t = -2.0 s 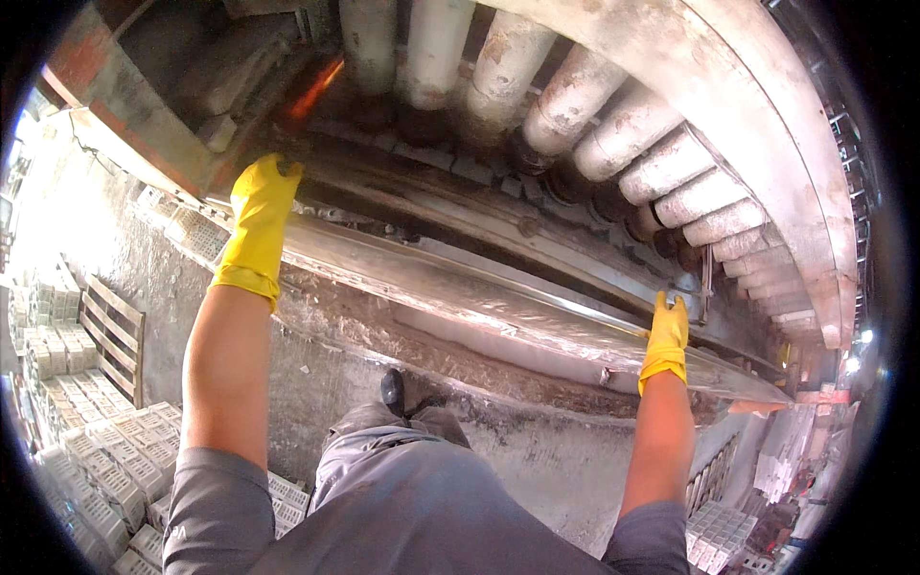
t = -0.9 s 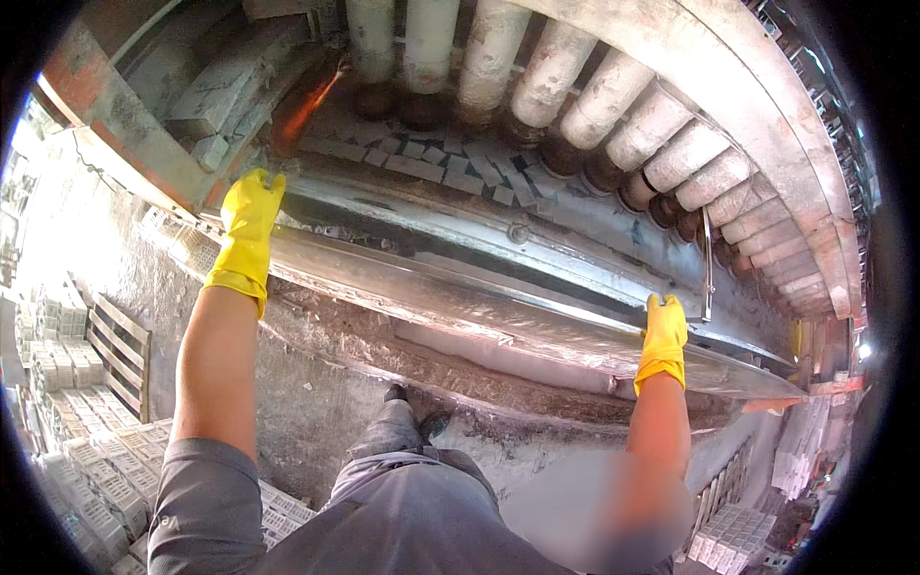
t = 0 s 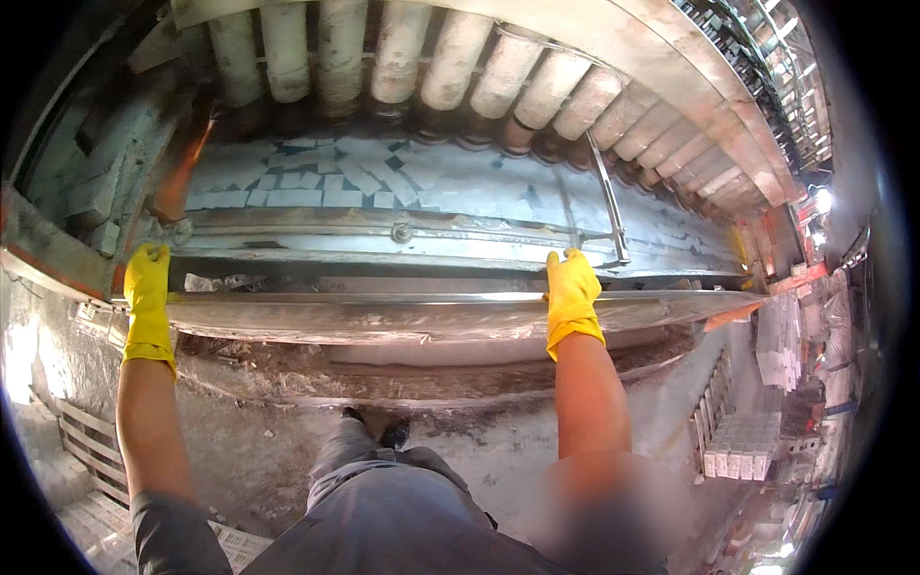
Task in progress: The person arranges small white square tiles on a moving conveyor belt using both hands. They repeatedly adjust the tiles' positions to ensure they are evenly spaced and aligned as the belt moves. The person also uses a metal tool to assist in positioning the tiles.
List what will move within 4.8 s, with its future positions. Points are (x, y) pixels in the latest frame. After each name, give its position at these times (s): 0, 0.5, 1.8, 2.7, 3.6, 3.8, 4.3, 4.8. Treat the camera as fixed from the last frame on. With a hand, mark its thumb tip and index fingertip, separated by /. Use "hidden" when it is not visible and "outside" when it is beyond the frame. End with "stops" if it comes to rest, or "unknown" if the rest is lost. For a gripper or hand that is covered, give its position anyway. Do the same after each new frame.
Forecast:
left hand: (164, 245)/(152, 247) (166, 245)/(154, 246) (167, 232)/(157, 232) (160, 225)/(147, 224) (174, 221)/(162, 228) (169, 227)/(157, 231) (169, 237)/(157, 241) (167, 252)/(152, 250)
right hand: (553, 254)/(568, 256) (556, 252)/(569, 252) (547, 242)/(549, 252) (550, 234)/(548, 242) (562, 228)/(573, 234) (562, 234)/(572, 237) (564, 244)/(574, 246) (564, 257)/(574, 258)

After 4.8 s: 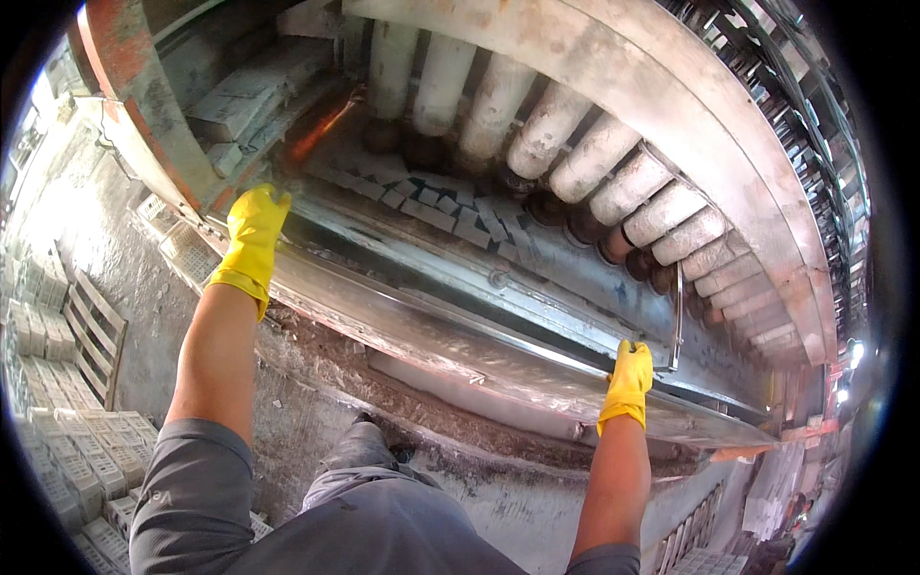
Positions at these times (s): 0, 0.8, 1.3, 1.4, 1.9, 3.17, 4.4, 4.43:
left hand: (288, 196)/(271, 188) (294, 209)/(277, 205) (302, 202)/(289, 205) (303, 200)/(288, 201) (321, 204)/(304, 197) (298, 196)/(298, 199) stops
right hand: (626, 338)/(633, 343) (620, 361)/(634, 365) (591, 335)/(594, 338) (573, 334)/(577, 335) (536, 326)/(544, 331) (559, 306)/(570, 308) stops

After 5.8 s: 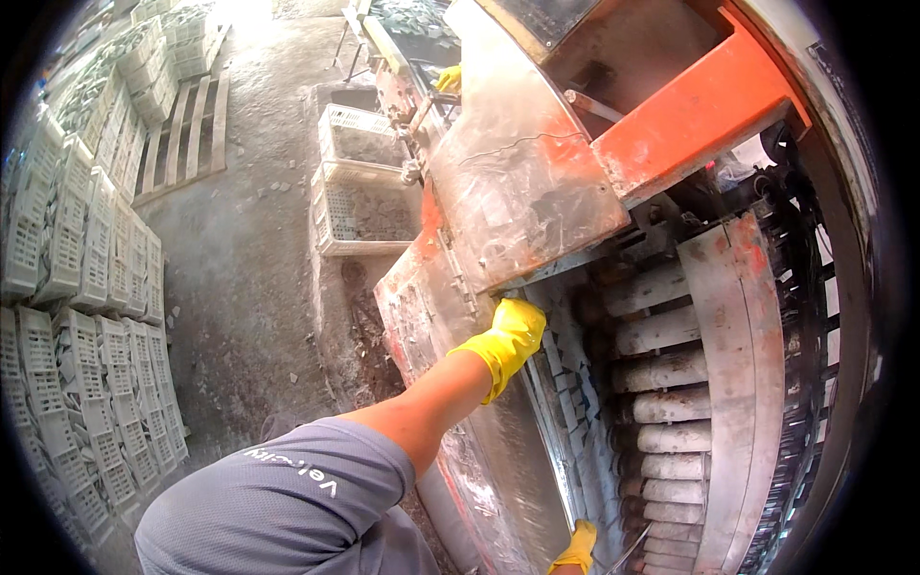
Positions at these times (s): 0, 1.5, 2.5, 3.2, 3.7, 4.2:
left hand: (532, 330)/(528, 327) (532, 324)/(522, 307) (539, 320)/(526, 302) (546, 315)/(534, 298) (546, 314)/(536, 296) (539, 318)/(529, 298)
right hand: (574, 525)/(572, 526) (578, 515)/(581, 516) (584, 508)/(586, 509) (592, 499)/(596, 501) (593, 497)/(596, 499) (588, 505)/(591, 507)

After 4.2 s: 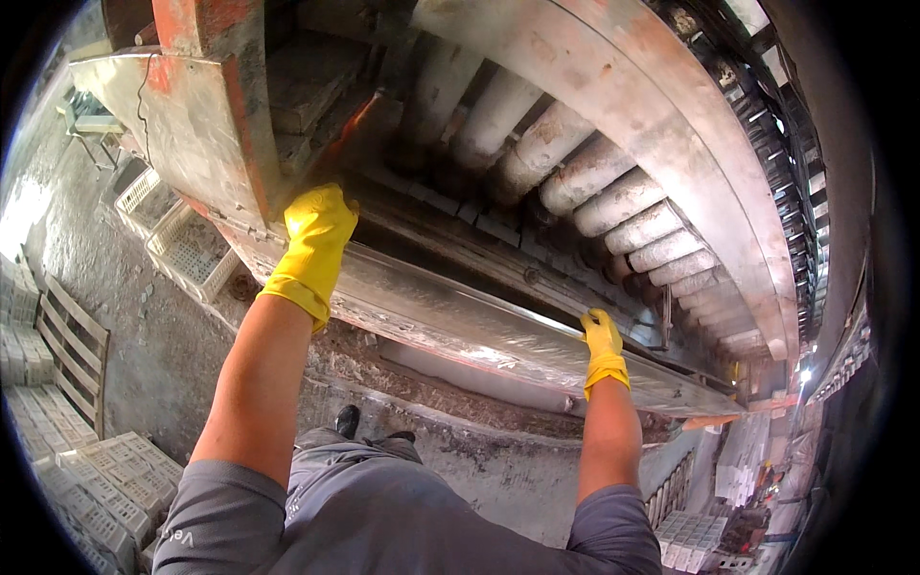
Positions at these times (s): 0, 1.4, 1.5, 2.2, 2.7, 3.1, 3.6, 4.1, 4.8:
left hand: (356, 203)/(333, 193) (349, 219)/(326, 213) (352, 219)/(330, 212) (348, 217)/(323, 207) (349, 215)/(325, 207) (354, 216)/(331, 203) (341, 240)/(334, 237) (323, 227)/(312, 221) (583, 339)/(594, 323)
right hand: (584, 316)/(592, 312) (583, 330)/(588, 327) (580, 331)/(588, 326) (573, 330)/(584, 325) (577, 328)/(587, 324) (577, 334)/(586, 331) (437, 486)/(440, 483) (418, 537)/(414, 539) (512, 530)/(506, 529)

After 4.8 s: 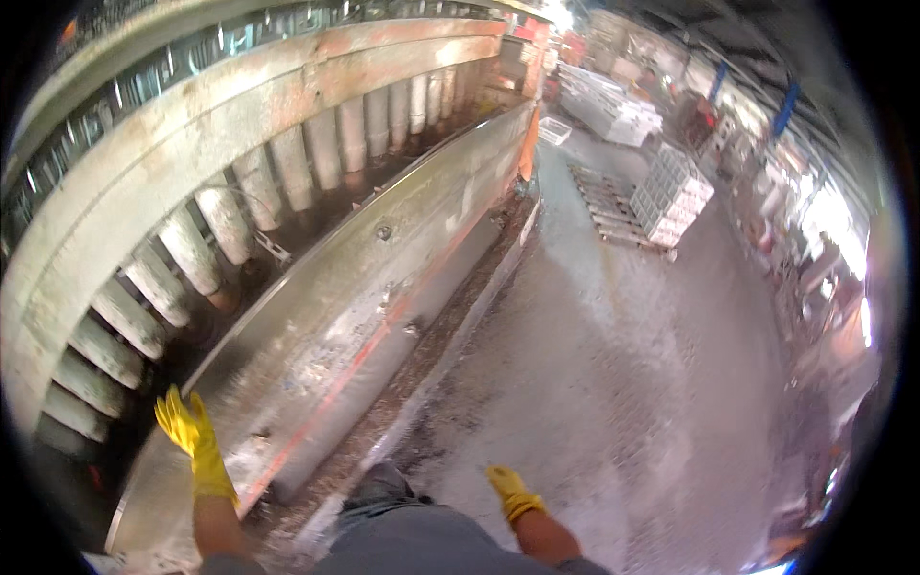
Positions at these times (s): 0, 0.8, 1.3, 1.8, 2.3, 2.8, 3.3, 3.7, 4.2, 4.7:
left hand: (191, 396)/(171, 387) (400, 220)/(394, 192) (416, 193)/(407, 171) (442, 166)/(436, 148) (514, 131)/(509, 117) (536, 204)/(529, 207) (542, 202)/(533, 209) (546, 149)/(537, 151) (536, 155)/(525, 157) (508, 96)/(500, 93)
right hand: (485, 472)/(491, 470) (587, 399)/(576, 402) (589, 352)/(588, 359) (599, 236)/(594, 237) (606, 250)/(610, 256) (619, 217)/(623, 222) (601, 187)/(600, 187) (605, 198)/(606, 200) (594, 175)/(592, 176) (567, 145)/(566, 150)

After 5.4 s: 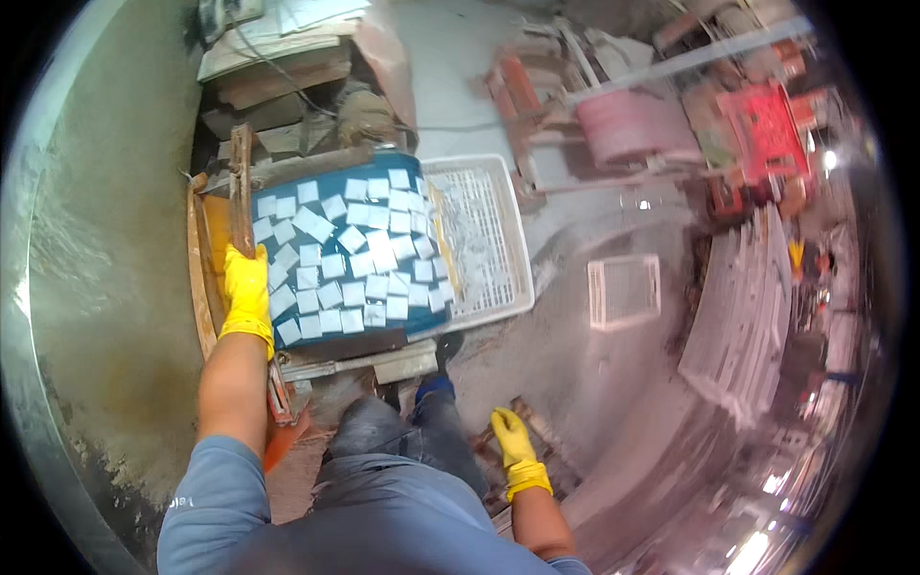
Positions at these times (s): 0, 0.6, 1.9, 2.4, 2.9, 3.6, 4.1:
dark metal tool with long nozzle: (223, 13) (223, 13) (491, 363) (476, 384) (450, 373) (456, 381) (458, 386)
left hand: (264, 244)/(235, 242) (269, 263)/(237, 263) (264, 246)/(235, 248) (271, 295)/(242, 301) (270, 291)/(245, 297) stops
right hand: (493, 416)/(495, 410) (306, 50)/(302, 51) (526, 354)/(521, 362) (491, 389)/(505, 389) (463, 375)/(483, 380) (467, 384)/(488, 386) (467, 390)/(487, 390)

